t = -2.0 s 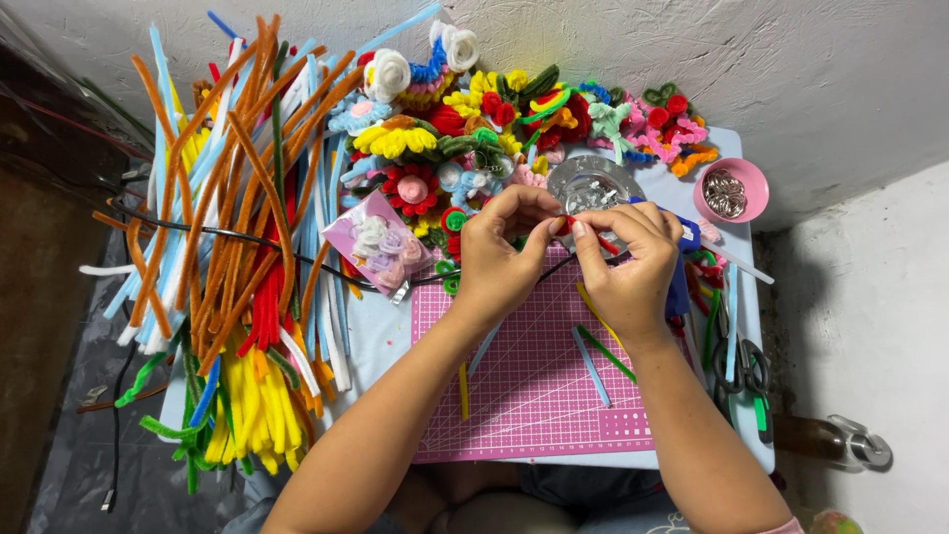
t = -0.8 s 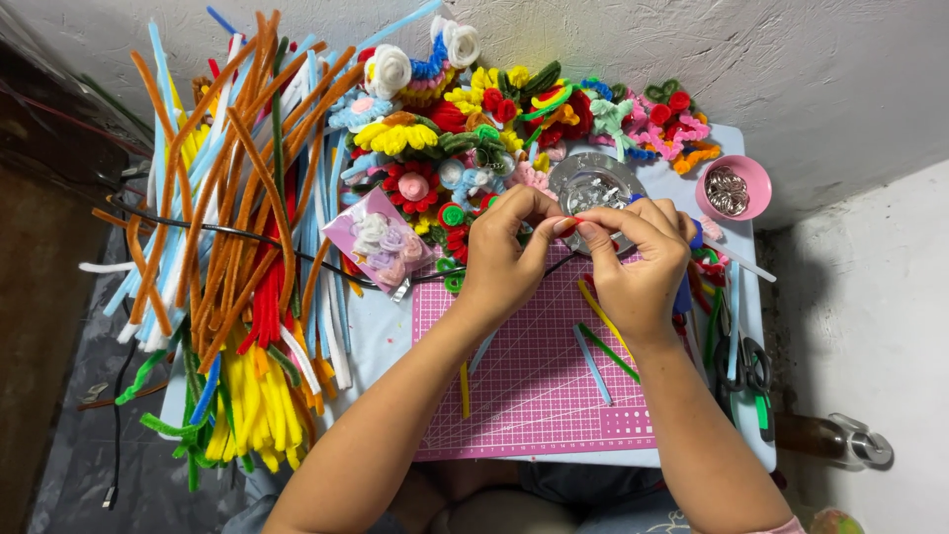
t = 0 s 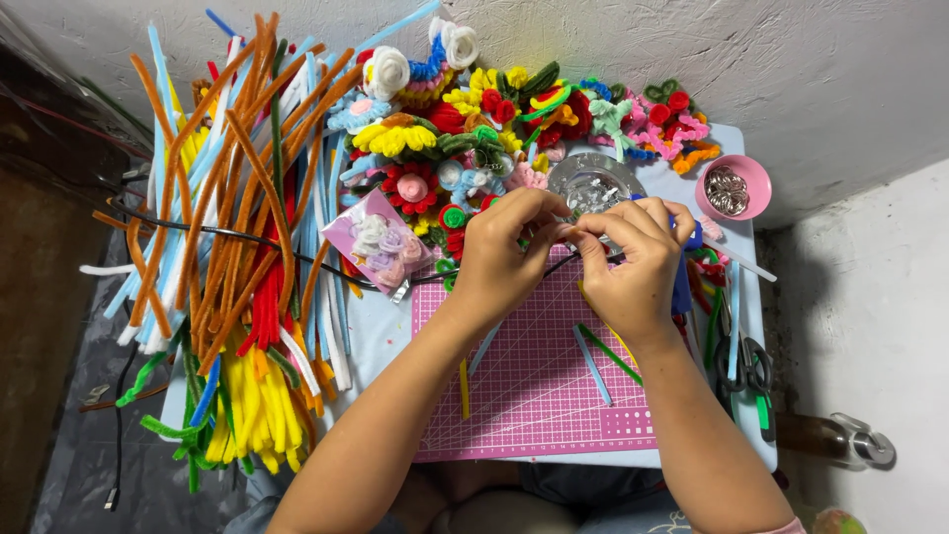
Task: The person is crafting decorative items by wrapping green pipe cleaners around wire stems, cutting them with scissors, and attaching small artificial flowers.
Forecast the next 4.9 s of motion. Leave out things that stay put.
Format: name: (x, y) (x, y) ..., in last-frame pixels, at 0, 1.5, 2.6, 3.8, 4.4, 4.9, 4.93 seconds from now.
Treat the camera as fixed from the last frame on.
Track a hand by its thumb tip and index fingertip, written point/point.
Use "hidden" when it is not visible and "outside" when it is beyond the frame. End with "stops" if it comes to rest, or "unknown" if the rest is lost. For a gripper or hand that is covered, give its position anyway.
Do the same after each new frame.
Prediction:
left hand: (571, 224)/(569, 214) (572, 222)/(556, 240) (572, 226)/(563, 241) (564, 213)/(557, 233) stops
right hand: (566, 222)/(575, 233) (585, 218)/(577, 225) (592, 214)/(584, 220) (559, 228)/(567, 222) (575, 221)/(576, 222) stops

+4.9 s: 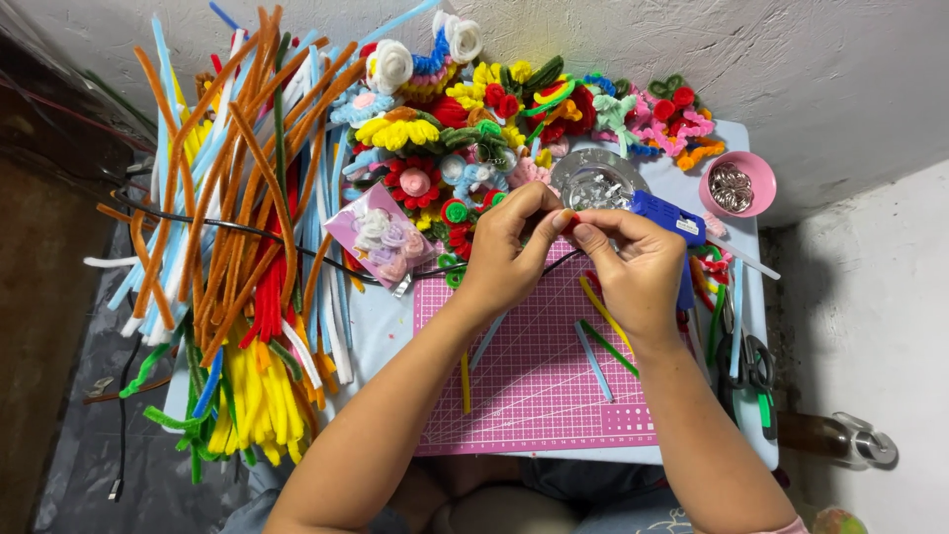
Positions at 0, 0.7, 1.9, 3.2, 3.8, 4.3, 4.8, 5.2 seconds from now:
left hand: (569, 209)/(565, 225) (571, 215)/(563, 224) (572, 213)/(568, 228) (560, 210)/(556, 241) (562, 206)/(572, 203) (572, 213)/(570, 207) (566, 207)/(556, 200) (572, 211)/(572, 218)
right hand: (574, 221)/(570, 217) (584, 213)/(585, 214) (580, 216)/(577, 208) (570, 218)/(567, 221) (584, 213)/(589, 205) (576, 221)/(580, 213) stops

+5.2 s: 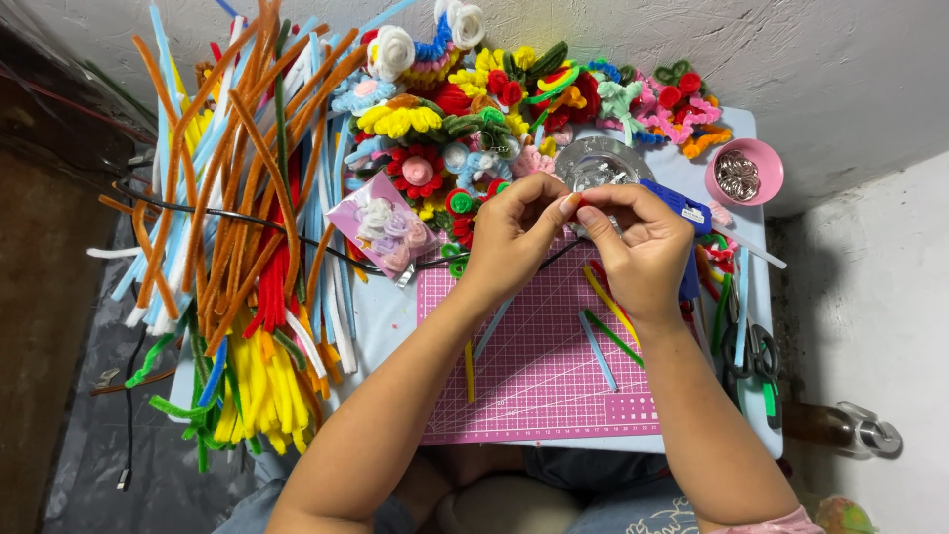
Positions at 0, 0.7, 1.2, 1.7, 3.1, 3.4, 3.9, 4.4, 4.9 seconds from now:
red pipe cleaner coil: (575, 206) (578, 202) (576, 209) (581, 211) (587, 289) (571, 315) (561, 310) stops
short yellow pipe cleaner: (614, 309) (614, 309) (614, 309) (614, 309) (614, 309) (620, 306) (614, 301) (636, 285) (620, 295)
short straight red pipe cleaner: (601, 273) (601, 273) (601, 273) (601, 273) (601, 273) (630, 311) (618, 298) (601, 259) (601, 259)
left hand: (574, 197)/(574, 204) (572, 194)/(572, 191) (569, 198)/(562, 170) (579, 204)/(580, 201) (600, 283)/(599, 288) (587, 311)/(593, 306) (579, 291)/(581, 291) (599, 311)/(628, 278) (601, 290)/(604, 290)
right hand: (577, 203)/(582, 196) (577, 201)/(582, 195) (572, 206)/(578, 205) (587, 200)/(589, 204) (663, 310)/(661, 305) (635, 323)/(639, 316) (622, 313)/(624, 305) (641, 293)/(628, 291) (635, 299)/(621, 298)

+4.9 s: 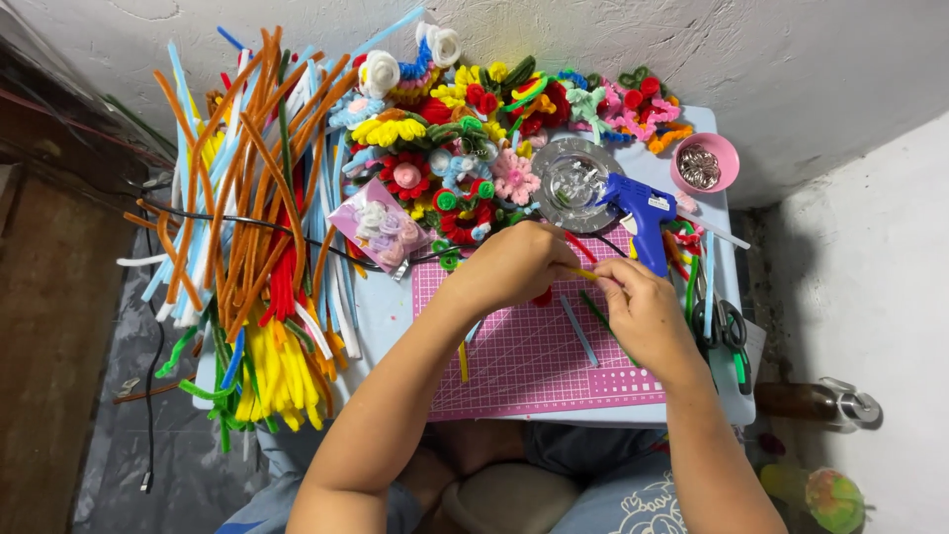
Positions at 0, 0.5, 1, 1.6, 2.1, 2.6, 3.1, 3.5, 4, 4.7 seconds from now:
short yellow pipe cleaner: (587, 274) (568, 156) (509, 173) (515, 186) (509, 181) (516, 183) (502, 188) (513, 191) (506, 193) (524, 199)
left hand: (572, 273)/(574, 273) (502, 151)/(503, 148) (534, 181)/(539, 167) (544, 189)/(555, 176) (531, 184)/(535, 177) (544, 193)/(545, 182) (533, 183)/(535, 182) (542, 189)/(542, 178) (536, 186)/(535, 180) (541, 194)/(548, 195)
right hand: (602, 278)/(591, 279) (646, 164)/(639, 155) (581, 191)/(574, 182) (582, 188)/(584, 197) (566, 190)/(568, 190) (563, 188)/(564, 197) (561, 184)/(561, 189) (571, 184)/(566, 190) (565, 184)/(560, 189) (549, 187)/(554, 201)

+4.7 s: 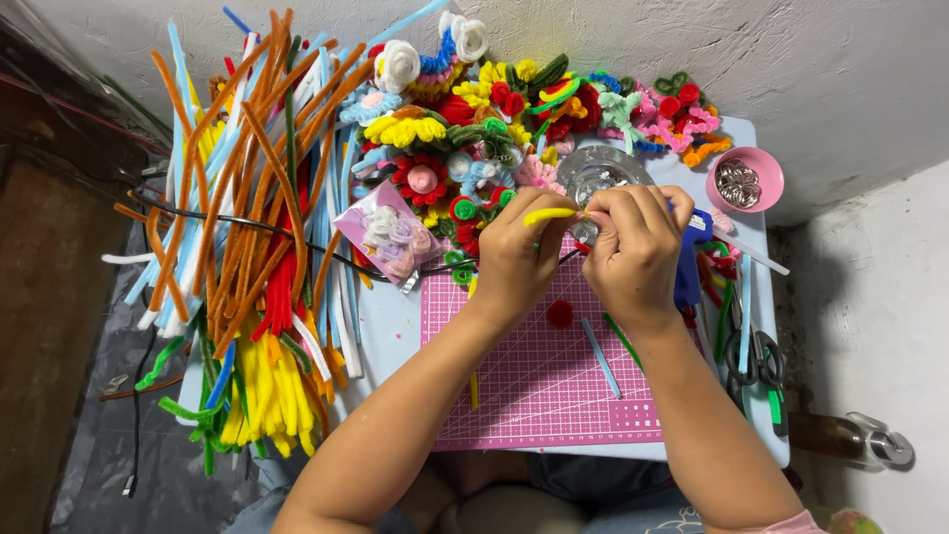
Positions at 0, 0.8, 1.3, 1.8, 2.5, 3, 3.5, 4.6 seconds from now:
left hand: (574, 209)/(581, 210) (570, 209)/(576, 215) (576, 206)/(577, 213) (568, 212)/(569, 221) (567, 211)/(570, 225) (566, 207)/(569, 218) (562, 205)/(557, 223) (571, 207)/(568, 224)

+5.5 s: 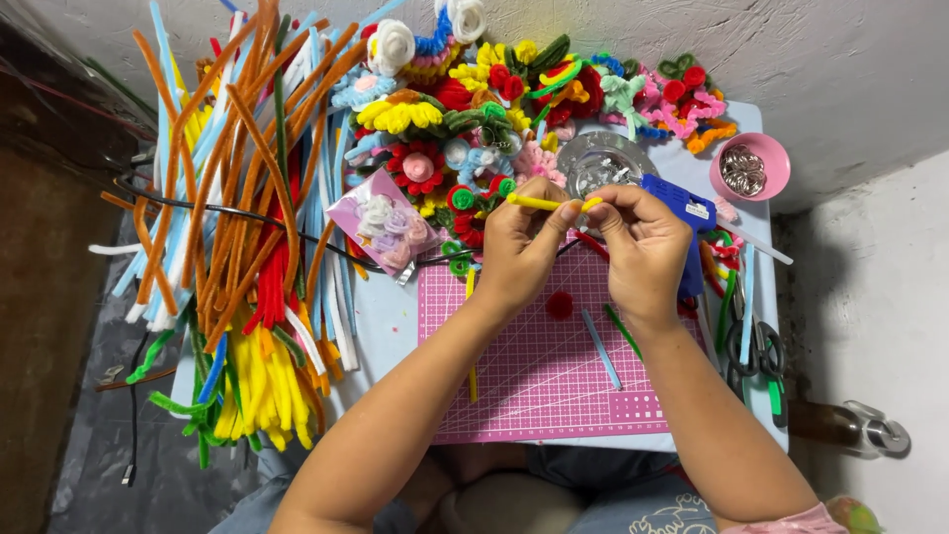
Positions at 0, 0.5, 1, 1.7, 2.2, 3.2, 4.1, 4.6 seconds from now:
short yellow pipe cleaner: (553, 205) (548, 198) (557, 201) (559, 202) (559, 206) (562, 204) (565, 201) (572, 207)
left hand: (575, 200)/(571, 223) (563, 192)/(559, 214) (573, 195)/(570, 213) (569, 194)/(566, 216) (567, 198)/(561, 219) (564, 197)/(561, 221) (554, 192)/(554, 214) (563, 196)/(556, 217)
right hand: (589, 197)/(587, 198) (575, 201)/(577, 203) (589, 195)/(590, 199) (585, 197)/(584, 198) (574, 193)/(580, 207) (579, 201)/(578, 200) (575, 199)/(573, 198) (569, 201)/(581, 212)

